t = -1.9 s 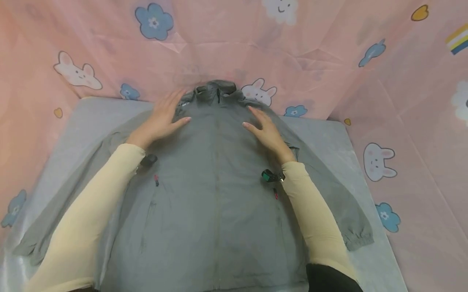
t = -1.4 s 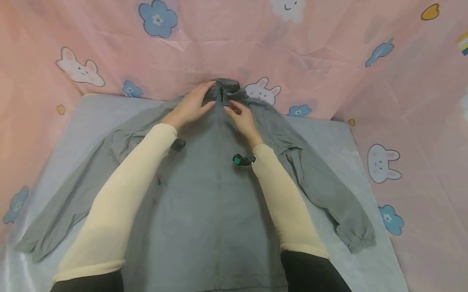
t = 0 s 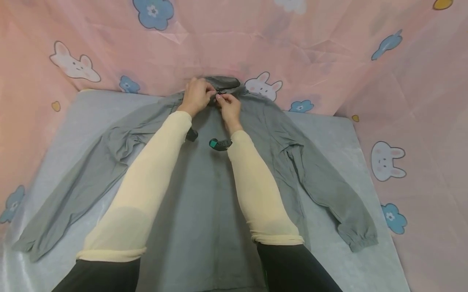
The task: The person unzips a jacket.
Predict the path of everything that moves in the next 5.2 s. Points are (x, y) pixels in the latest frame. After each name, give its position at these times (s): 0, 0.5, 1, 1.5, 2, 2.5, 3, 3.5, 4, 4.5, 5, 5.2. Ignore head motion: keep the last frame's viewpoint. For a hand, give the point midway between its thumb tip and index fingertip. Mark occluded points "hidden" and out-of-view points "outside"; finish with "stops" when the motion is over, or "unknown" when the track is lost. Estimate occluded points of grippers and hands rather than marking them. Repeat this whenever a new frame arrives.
left hand: (222, 93) (222, 90) (223, 87) (221, 85) (221, 83) (220, 109) (221, 112) (222, 116) stops
right hand: (223, 97) (222, 96) (223, 99) (223, 106) (224, 107) (224, 107) (223, 109) (224, 114) (224, 118) (224, 120) (225, 126) (225, 127)

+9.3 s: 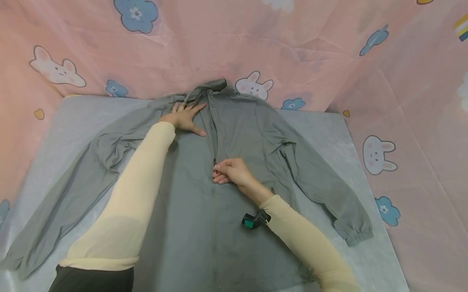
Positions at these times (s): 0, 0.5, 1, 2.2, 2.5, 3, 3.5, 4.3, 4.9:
left hand: (213, 119) (213, 118) (215, 119) (216, 140) (216, 139) (216, 132) (216, 132) unknown
right hand: (220, 169) (220, 169) (220, 168) (221, 172) (220, 177) (220, 178) (219, 183) (219, 194) (219, 202)

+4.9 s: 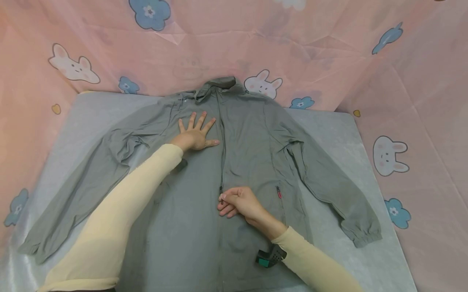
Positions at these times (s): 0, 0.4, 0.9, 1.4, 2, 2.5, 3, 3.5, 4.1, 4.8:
left hand: (224, 130) (224, 130) (225, 129) (222, 130) (226, 148) (223, 146) unknown
right hand: (226, 199) (226, 207) (226, 213) (226, 211) (226, 197) (226, 198) (226, 209) (225, 209) (224, 212) (225, 225)

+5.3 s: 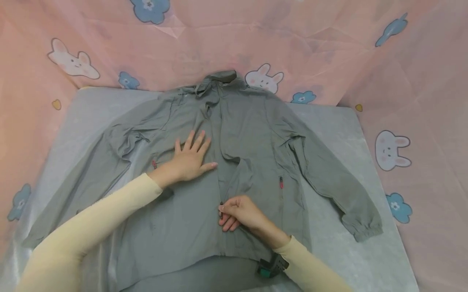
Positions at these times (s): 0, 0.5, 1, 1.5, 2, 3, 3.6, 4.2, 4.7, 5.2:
right hand: (225, 212) (224, 197) (225, 210) (225, 231) (228, 246) (227, 250) (230, 251) (231, 227) (235, 221) (234, 229)

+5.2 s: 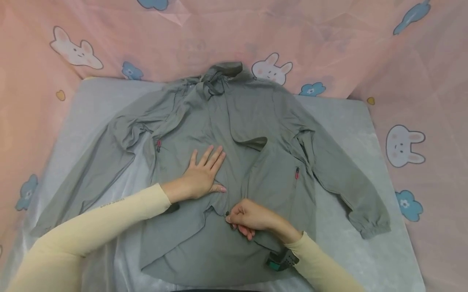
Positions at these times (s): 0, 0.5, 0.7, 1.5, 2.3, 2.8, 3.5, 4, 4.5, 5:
left hand: (232, 171) (238, 182) (237, 184) (239, 186) (233, 197) (234, 192) (234, 194) (229, 196) (223, 222) (202, 133)
right hand: (238, 224) (236, 204) (238, 202) (236, 210) (237, 212) (233, 211) (235, 218) (238, 232) (249, 255) (263, 145)

